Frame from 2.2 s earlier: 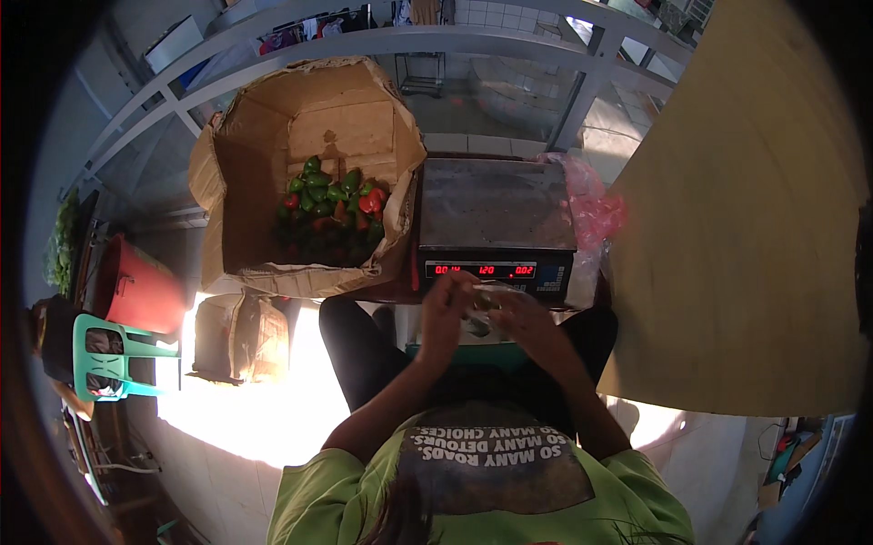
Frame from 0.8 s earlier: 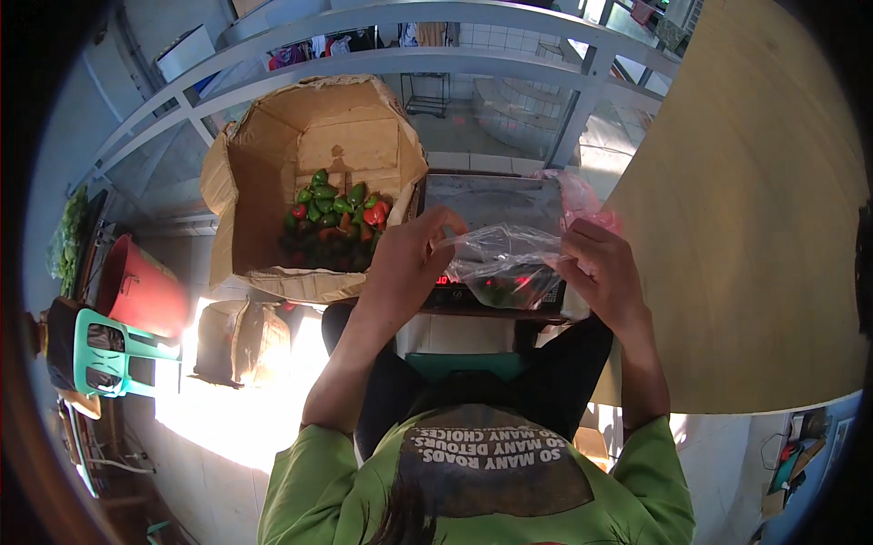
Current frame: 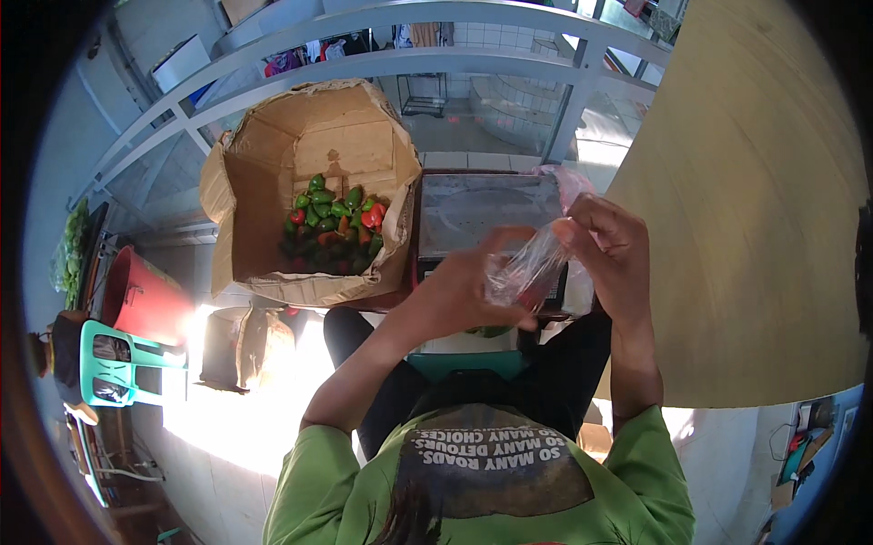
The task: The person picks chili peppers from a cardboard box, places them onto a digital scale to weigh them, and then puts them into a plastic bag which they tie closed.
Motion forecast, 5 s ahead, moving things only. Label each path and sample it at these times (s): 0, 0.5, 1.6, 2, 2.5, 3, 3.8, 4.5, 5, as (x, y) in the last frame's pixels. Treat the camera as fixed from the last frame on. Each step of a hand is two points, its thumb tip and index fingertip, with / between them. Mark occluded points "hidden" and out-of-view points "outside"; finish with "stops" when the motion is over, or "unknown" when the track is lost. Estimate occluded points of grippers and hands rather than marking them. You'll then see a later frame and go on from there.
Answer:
clear plastic bag of chili peppers: (507, 289) (513, 285) (529, 292) (504, 298) (483, 307) (471, 324) (522, 274) (497, 308) (479, 296)
left hand: (520, 283)/(523, 253) (548, 218)/(547, 187) (528, 268)/(531, 285) (508, 271)/(506, 290) (474, 309)/(484, 293) (466, 323)/(480, 303) (520, 243)/(523, 246) (506, 281)/(512, 284) (480, 302)/(486, 292)
right hand: (557, 231)/(575, 242) (520, 275)/(518, 270) (539, 203)/(529, 208) (617, 187)/(618, 174) (502, 308)/(513, 300) (557, 335)/(558, 326) (515, 274)/(514, 250) (510, 287)/(504, 259) (497, 319)/(504, 312)

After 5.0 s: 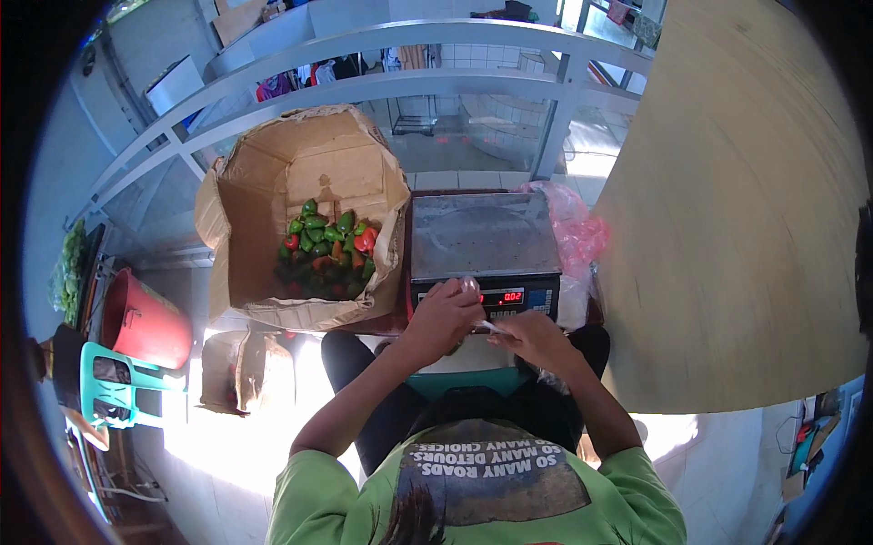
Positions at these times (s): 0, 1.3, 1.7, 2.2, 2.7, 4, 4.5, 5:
clear plastic bag of chili peppers: (472, 316) (500, 288) (481, 301) (540, 340) (515, 297) (509, 319) (532, 323) (530, 307)
left hand: (474, 322)/(479, 312) (484, 267)/(484, 265) (467, 291)/(466, 283) (534, 314)/(532, 302) (495, 276)/(489, 271) (496, 294)/(494, 284) (517, 293)/(515, 282) (507, 312)/(506, 302)
right hand: (491, 338)/(498, 331) (462, 328)/(464, 318) (526, 318)/(529, 311) (534, 296)/(512, 281) (521, 326)/(510, 336) (531, 329)/(530, 331) (522, 299)/(501, 300) (530, 323)/(528, 327)

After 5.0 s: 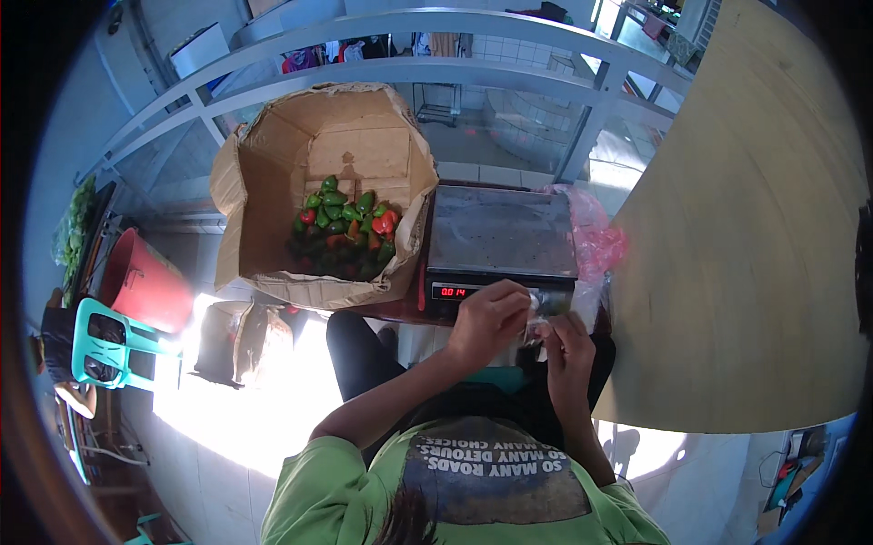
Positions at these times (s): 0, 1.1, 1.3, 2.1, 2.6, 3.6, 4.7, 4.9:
clear plastic bag of chili peppers: (548, 308) (513, 305) (517, 290) (517, 327) (527, 337) (531, 347) (590, 492) hidden
left hand: (525, 310)/(525, 300) (515, 290)/(510, 284) (514, 293)/(513, 280) (516, 292)/(516, 280) (521, 295)/(524, 284) (537, 315)/(542, 306) (349, 240)/(347, 238) (350, 251)/(348, 249)
right hand: (547, 324)/(544, 328) (534, 285)/(532, 286) (529, 280)/(529, 282) (525, 294)/(531, 290) (528, 300)/(531, 296) (545, 321)/(547, 308) (597, 499)/(600, 501) (590, 520)/(593, 523)

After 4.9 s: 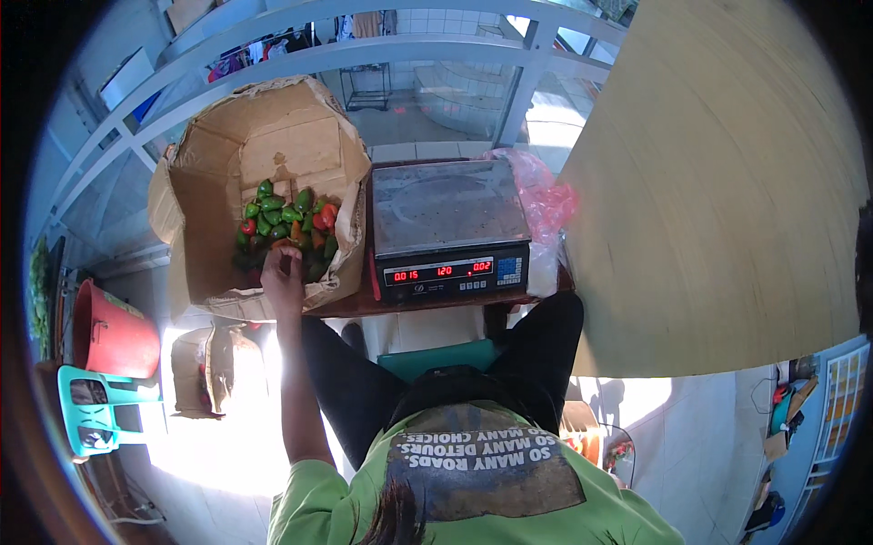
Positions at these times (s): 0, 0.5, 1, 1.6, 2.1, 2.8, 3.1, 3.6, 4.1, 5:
empty clear plastic bag: hidden hidden (563, 247) (522, 215) (423, 254) (484, 266) (458, 272) (451, 281) (455, 289) (463, 309)
left hand: (295, 254)/(293, 252) (300, 257)/(296, 255) (296, 260)/(294, 258) (293, 253)/(292, 252) (387, 244)/(425, 230) (479, 276)/(471, 250) (437, 248)/(440, 253) (440, 271)/(435, 260) (420, 269)/(422, 278) (424, 264)/(422, 277)
right hand: (596, 474)/(600, 476) (571, 297)/(576, 292) (583, 232)/(585, 230) (558, 192)/(554, 198) (475, 314)/(477, 306) (456, 325)/(453, 311) (483, 311)/(483, 294) (473, 256)/(478, 260) (483, 271)/(482, 280) (496, 275)/(491, 282)

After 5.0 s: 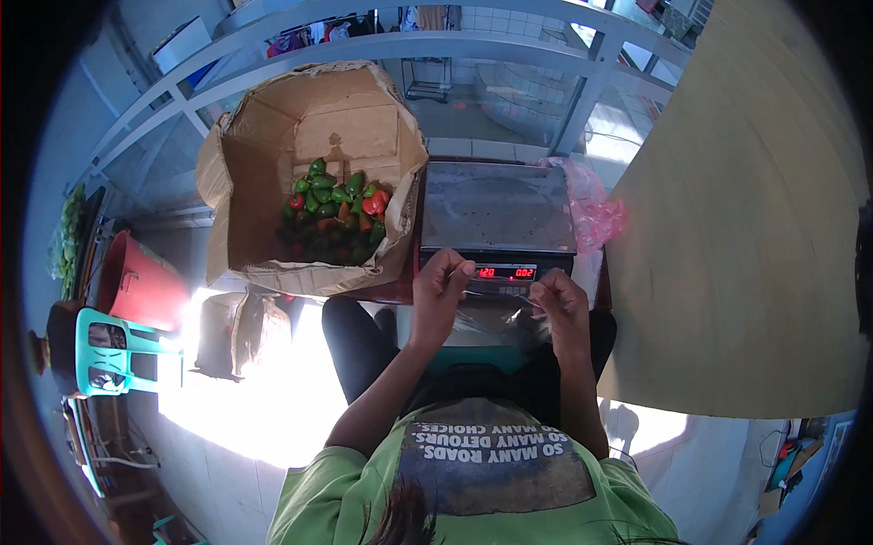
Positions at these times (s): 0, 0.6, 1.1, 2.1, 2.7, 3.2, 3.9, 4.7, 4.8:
empty clear plastic bag: (499, 313) (495, 335) (503, 333) (510, 339) (491, 305) (494, 302) (496, 305) (516, 294) (517, 294)
left hand: (468, 262)/(464, 276) (509, 294)/(498, 294) (492, 287)/(485, 298) (496, 292)/(493, 298) (460, 258)/(463, 271) (451, 258)/(450, 262) (443, 263)/(435, 253) (468, 277)/(467, 258) (477, 287)/(476, 262)
right hand: (537, 284)/(531, 290) (508, 307)/(513, 304) (512, 296)/(518, 304) (519, 293)/(516, 306) (532, 294)/(535, 299) (536, 292)/(544, 281) (562, 279)/(555, 292) (585, 273)/(577, 276) (583, 275)/(578, 276)

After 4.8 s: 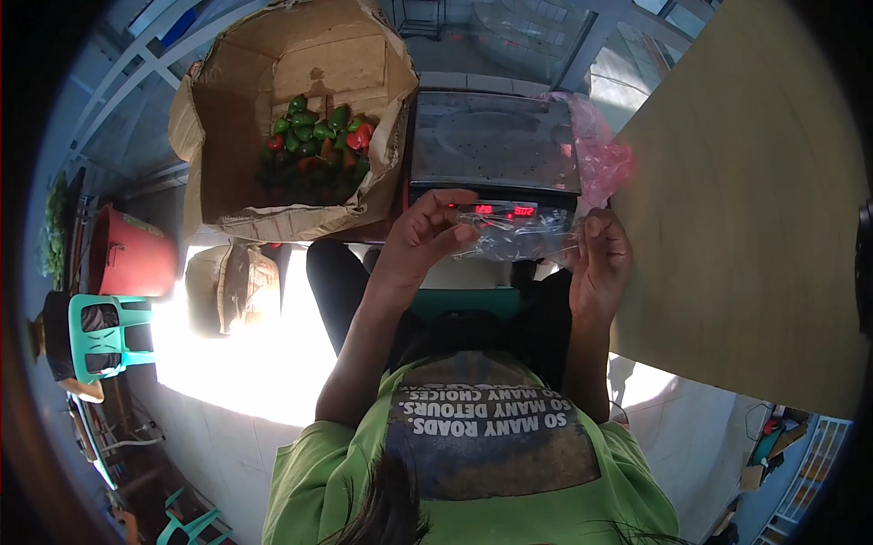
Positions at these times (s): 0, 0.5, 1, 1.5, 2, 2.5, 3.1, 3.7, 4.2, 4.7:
empty clear plastic bag: (518, 237) (521, 236) (512, 251) (499, 275) (510, 278) (500, 277) (507, 290) (507, 270) (499, 276) (499, 279)
left hand: (473, 229)/(471, 200) (467, 217)/(474, 216) (469, 206)/(471, 217) (498, 235)/(493, 221) (491, 240)/(489, 208) (492, 237)/(491, 227) (494, 229)/(486, 231) (472, 213)/(472, 213) (493, 231)/(484, 240) (496, 231)/(485, 233)
right hand: (593, 221)/(587, 222) (584, 236)/(585, 240) (577, 240)/(571, 242) (504, 259)/(506, 248) (510, 244)/(511, 237) (521, 225)/(519, 228) (513, 230)/(509, 246) (515, 242)/(517, 243) (511, 245)/(515, 239) (508, 245)/(514, 244)

